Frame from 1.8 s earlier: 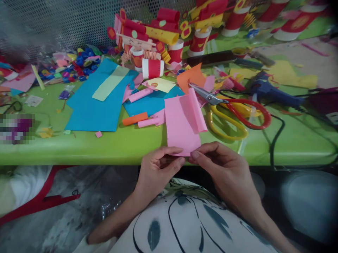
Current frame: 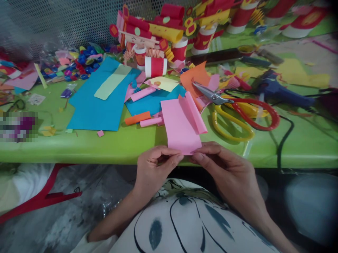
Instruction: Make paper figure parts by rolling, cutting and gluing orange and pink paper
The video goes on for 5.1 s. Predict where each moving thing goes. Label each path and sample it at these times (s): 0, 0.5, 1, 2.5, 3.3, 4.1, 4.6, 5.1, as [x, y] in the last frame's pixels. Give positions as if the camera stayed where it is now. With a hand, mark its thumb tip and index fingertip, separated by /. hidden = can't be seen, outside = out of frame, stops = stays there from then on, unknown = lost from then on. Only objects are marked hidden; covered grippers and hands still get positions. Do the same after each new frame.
left hand: [183, 155]/[182, 155] [182, 152]/[167, 143] [182, 149]/[174, 153] [195, 157]/[183, 155] [169, 150]/[165, 153] [170, 147]/[171, 150] [171, 146]/[174, 147] [174, 147]/[173, 142]
right hand: [195, 154]/[196, 152] [193, 153]/[200, 148] [196, 153]/[198, 147] [197, 146]/[198, 148] [195, 147]/[196, 151] [201, 145]/[197, 145] [198, 146]/[200, 146] [196, 144]/[198, 146]

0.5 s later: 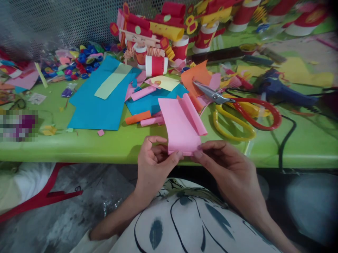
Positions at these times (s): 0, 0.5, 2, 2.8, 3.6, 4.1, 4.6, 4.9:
left hand: [182, 152]/[167, 142] [183, 149]/[175, 153] [196, 156]/[184, 154] [169, 149]/[166, 153] [171, 147]/[171, 150] [172, 145]/[174, 146] [174, 147]/[173, 141] [173, 147]/[171, 145]
right hand: [194, 152]/[200, 148] [196, 153]/[199, 146] [198, 145]/[199, 148] [196, 147]/[197, 150] [202, 145]/[198, 145] [199, 145]/[201, 145] stops

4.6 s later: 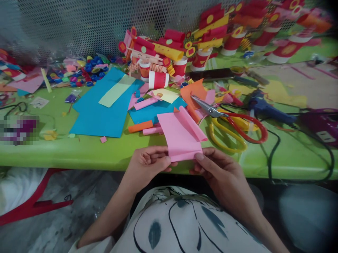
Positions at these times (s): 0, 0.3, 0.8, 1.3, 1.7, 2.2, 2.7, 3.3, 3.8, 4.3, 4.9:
pink paper sheet: [181, 135] [181, 136] [182, 137] [181, 137] [182, 135] [181, 135] [178, 132] [179, 130] [180, 127] [185, 130] [187, 131]
left hand: [175, 156]/[174, 151] [174, 157]/[172, 154] [172, 157]/[170, 154] [172, 159]/[170, 151] [168, 159]/[170, 157] [169, 159]/[170, 157] [167, 157]/[168, 155] [168, 152]/[167, 150] [170, 149]/[170, 148] [171, 147]/[162, 138] [174, 152]/[172, 146]
right hand: [196, 154]/[197, 156] [197, 156]/[198, 157] [199, 155]/[199, 161] [196, 154]/[196, 156] [196, 152]/[196, 156] [195, 155]/[195, 156] [196, 153]/[194, 148] [322, 150]/[315, 141] [229, 148]/[219, 138] [211, 146]/[204, 142] [211, 151]/[205, 147]

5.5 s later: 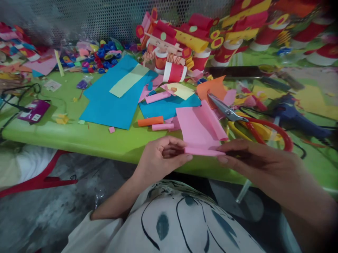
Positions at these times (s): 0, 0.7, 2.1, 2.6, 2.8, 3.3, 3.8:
left hand: [193, 158]/[186, 148] [192, 154]/[187, 153] [182, 148]/[178, 131] [185, 149]/[183, 138] [185, 148]/[185, 143] [184, 143]/[181, 138] [184, 141]/[179, 137]
right hand: [217, 158]/[217, 150] [218, 155]/[217, 150] [216, 156]/[214, 139] [214, 154]/[213, 146] [215, 152]/[213, 147] [298, 140]/[292, 137] [315, 123]/[311, 117]

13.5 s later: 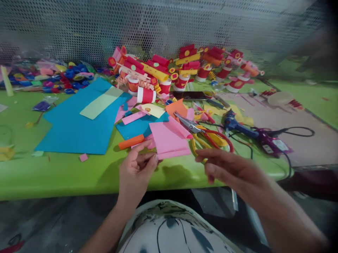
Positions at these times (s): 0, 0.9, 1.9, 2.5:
pink paper sheet: [171, 138] [174, 143] stops
left hand: [159, 154]/[149, 142] [162, 159]/[156, 142] [170, 168]/[165, 147] [173, 164]/[171, 165]
right hand: [207, 162]/[199, 151] [174, 164]/[174, 159] [175, 162]/[177, 160] [176, 165]/[179, 161]

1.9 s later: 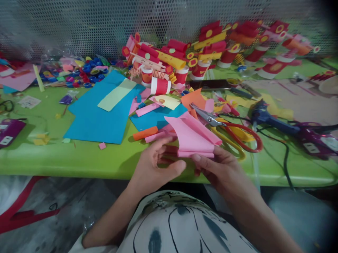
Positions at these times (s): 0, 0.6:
left hand: [186, 160]/[181, 139] [190, 157]/[187, 158]

